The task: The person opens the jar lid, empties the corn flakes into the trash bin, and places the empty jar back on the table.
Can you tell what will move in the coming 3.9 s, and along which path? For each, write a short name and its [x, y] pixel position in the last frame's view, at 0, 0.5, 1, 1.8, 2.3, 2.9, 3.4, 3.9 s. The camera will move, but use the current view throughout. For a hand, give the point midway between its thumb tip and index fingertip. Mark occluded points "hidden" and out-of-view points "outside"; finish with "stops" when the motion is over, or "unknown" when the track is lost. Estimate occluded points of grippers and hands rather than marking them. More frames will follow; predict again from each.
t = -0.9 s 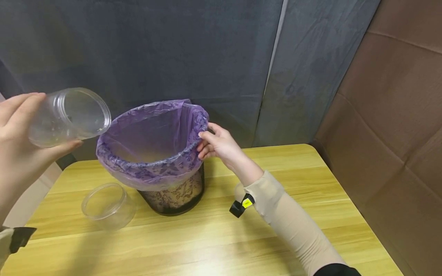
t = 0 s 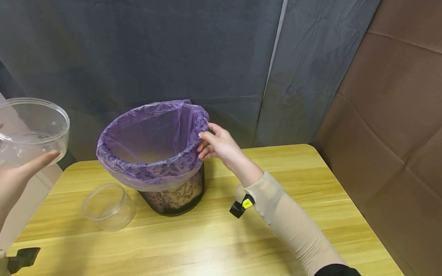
clear plastic jar: hidden [34, 149] [37, 165] [49, 184] [56, 191] [61, 196] [65, 201] [68, 206]

